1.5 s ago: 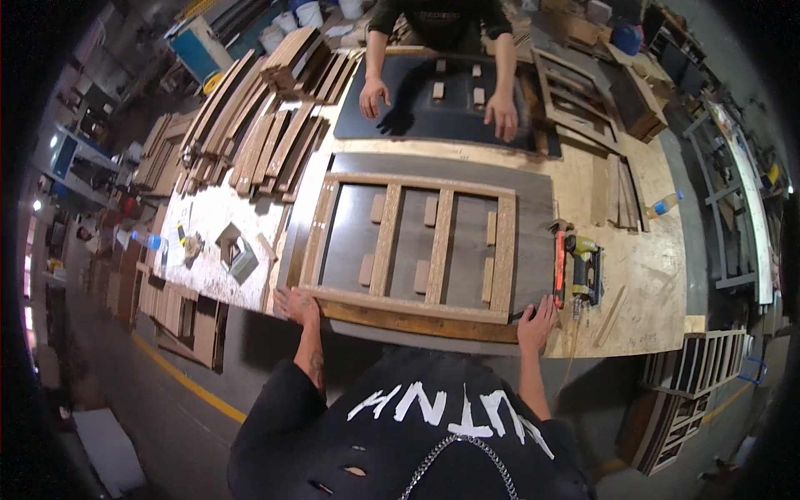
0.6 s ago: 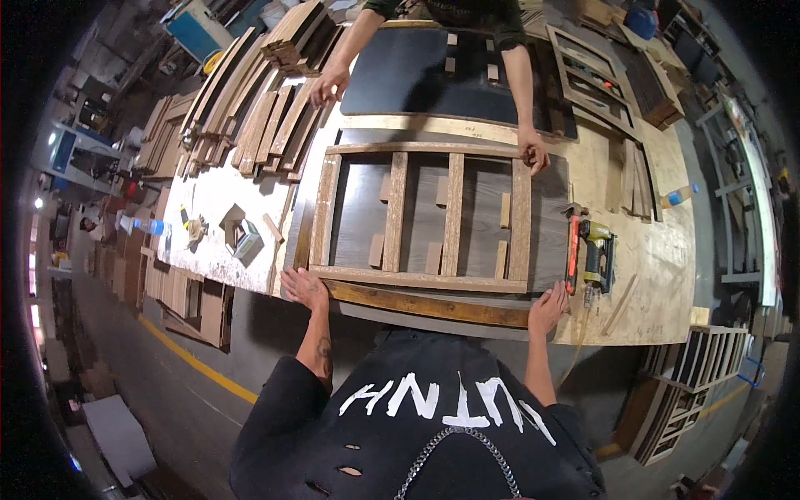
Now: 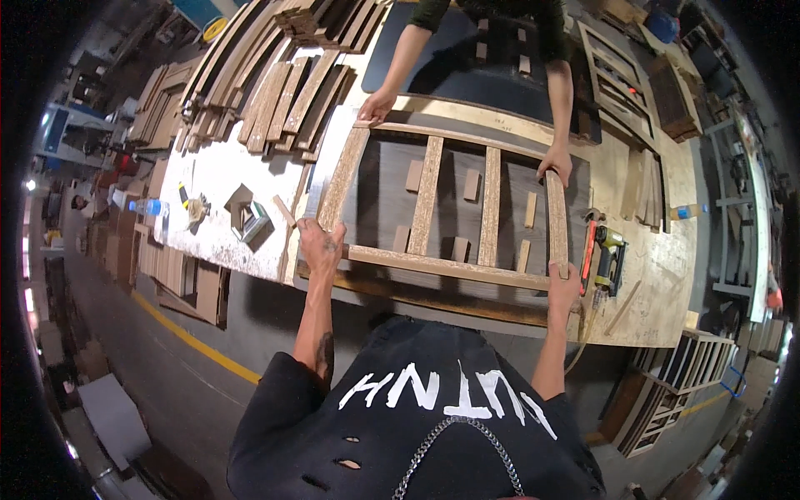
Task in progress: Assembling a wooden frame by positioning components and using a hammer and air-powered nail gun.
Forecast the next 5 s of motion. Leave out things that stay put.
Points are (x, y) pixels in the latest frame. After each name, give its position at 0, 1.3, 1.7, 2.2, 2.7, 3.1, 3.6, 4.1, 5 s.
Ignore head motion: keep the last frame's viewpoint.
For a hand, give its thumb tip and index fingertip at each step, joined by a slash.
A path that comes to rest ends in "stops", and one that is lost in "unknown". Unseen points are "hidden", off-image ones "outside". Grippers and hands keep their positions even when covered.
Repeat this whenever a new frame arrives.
wooden frame with two crossbars: (452, 200) (491, 45) stops
right hand: (554, 263)/(566, 264) (554, 293)/(570, 294) stops

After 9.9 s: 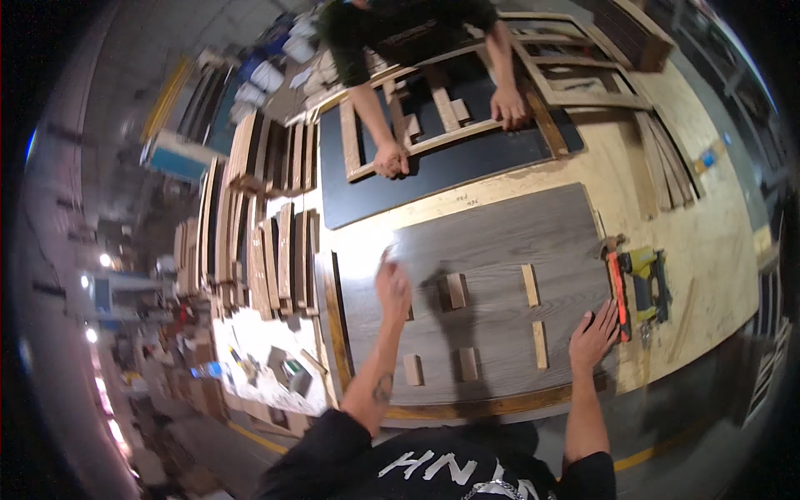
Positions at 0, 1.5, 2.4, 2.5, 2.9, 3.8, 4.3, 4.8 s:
wooden frame with two crossbars: (428, 106) (428, 106) (428, 106) (428, 106) (431, 111) (417, 102) (439, 254) (459, 316)
left hand: (410, 267)/(398, 247) (427, 253)/(408, 238) (399, 226)/(396, 231) (371, 214)/(365, 216) (367, 169)/(357, 175) (355, 152)/(343, 161) (353, 310)/(341, 313) (394, 380)/(376, 370)
right hand: (595, 318)/(614, 306) (597, 315)/(615, 301) (600, 291)/(609, 279) (586, 253)/(592, 241) (544, 143)/(540, 123) (533, 119)/(525, 103) (590, 297)/(591, 271) (572, 372)/(573, 352)

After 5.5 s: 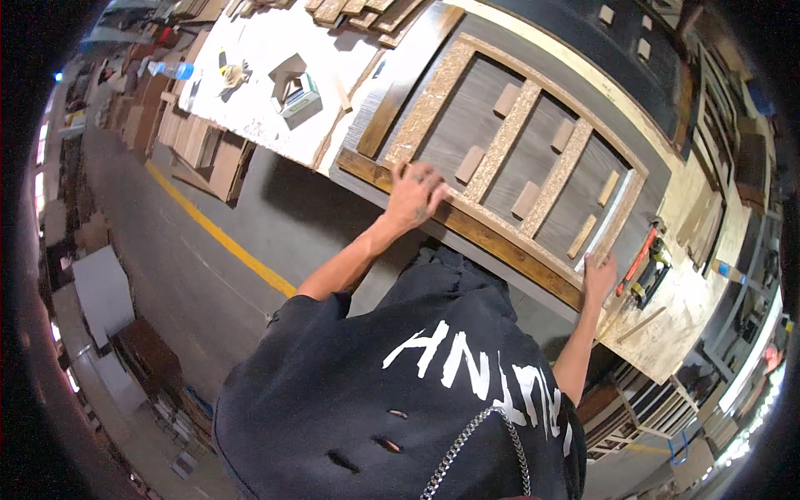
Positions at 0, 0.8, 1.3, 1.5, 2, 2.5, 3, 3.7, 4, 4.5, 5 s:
wooden frame with two crossbars: (522, 155) (533, 158) (559, 169) (566, 161) (632, 172) (621, 74) (553, 176) (529, 158) (529, 157) (522, 155) (522, 157)
dark strip of staples: (601, 264) (601, 264) (601, 264) (601, 264) (601, 264) (601, 264) hidden hidden hidden hidden (609, 283)
left hand: (444, 187)/(436, 164) (424, 130)/(412, 108) (451, 111)/(424, 97) (584, 148)/(566, 118) (710, 156)/(742, 190) unknown
right hand: (587, 253)/(610, 251) (580, 249)/(599, 251) (627, 248)/(632, 259) (653, 249)/(653, 253) (726, 263)/(710, 239) (597, 182)/(570, 149) (610, 234)/(604, 235) (592, 218)/(608, 223) (592, 217)/(605, 225) (591, 238)/(602, 241) (605, 292)/(608, 292)

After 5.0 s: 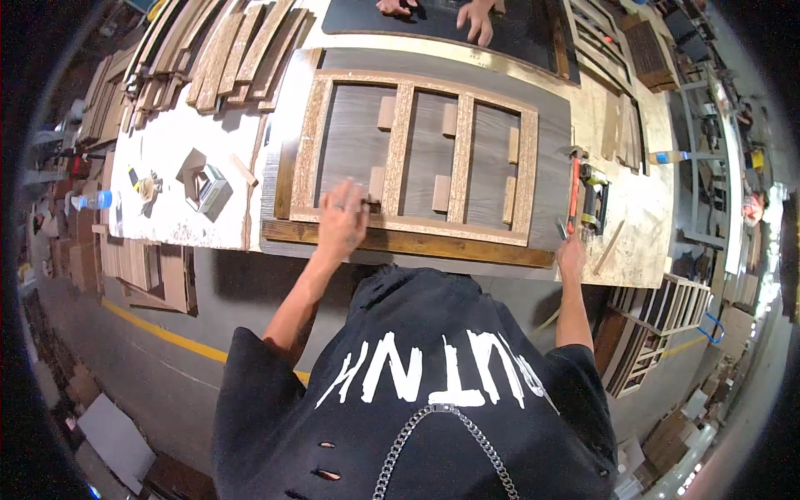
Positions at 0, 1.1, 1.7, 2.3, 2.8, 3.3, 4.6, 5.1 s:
wooden frame with two crossbars: (428, 156) (428, 156) (471, 83) (450, 115) (434, 152) stops
dark strip of staples: (562, 230) hidden (569, 144) hidden hidden hidden hidden hidden
left hand: (361, 207)/(356, 187) (325, 145)/(300, 132) (311, 45)/(295, 54) (251, 89)/(289, 83) (317, 144)/(310, 139) (359, 217)/(350, 213) (381, 168)/(381, 166) (320, 150)/(302, 141)
right hand: (563, 240)/(567, 239) (514, 173)/(536, 181) (579, 147)/(598, 156) (613, 177)/(584, 152) (553, 175)/(549, 172) (526, 203)/(538, 199) (521, 187)/(533, 192) (533, 188)/(536, 191)

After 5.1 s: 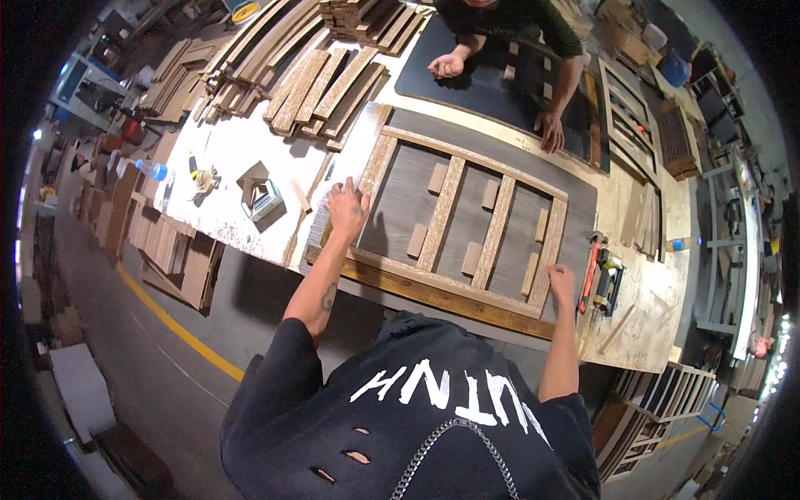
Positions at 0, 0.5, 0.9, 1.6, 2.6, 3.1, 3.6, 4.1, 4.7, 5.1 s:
left hand: (369, 199)/(355, 188) (341, 203)/(335, 191) (339, 202)/(335, 191) (313, 193)/(318, 190) (336, 197)/(332, 188) (335, 198)/(331, 190) (338, 195)/(334, 186) (339, 199)/(331, 192) (385, 187)/(359, 171) (386, 189)/(358, 173)
right hand: (550, 266)/(553, 270) (560, 303)/(573, 297) (561, 302)/(573, 297) (569, 298)/(575, 294) (562, 297)/(575, 295) (563, 296)/(577, 293) (565, 295)/(579, 293) (564, 295)/(576, 294) (543, 257)/(559, 262) (544, 259)/(564, 260)

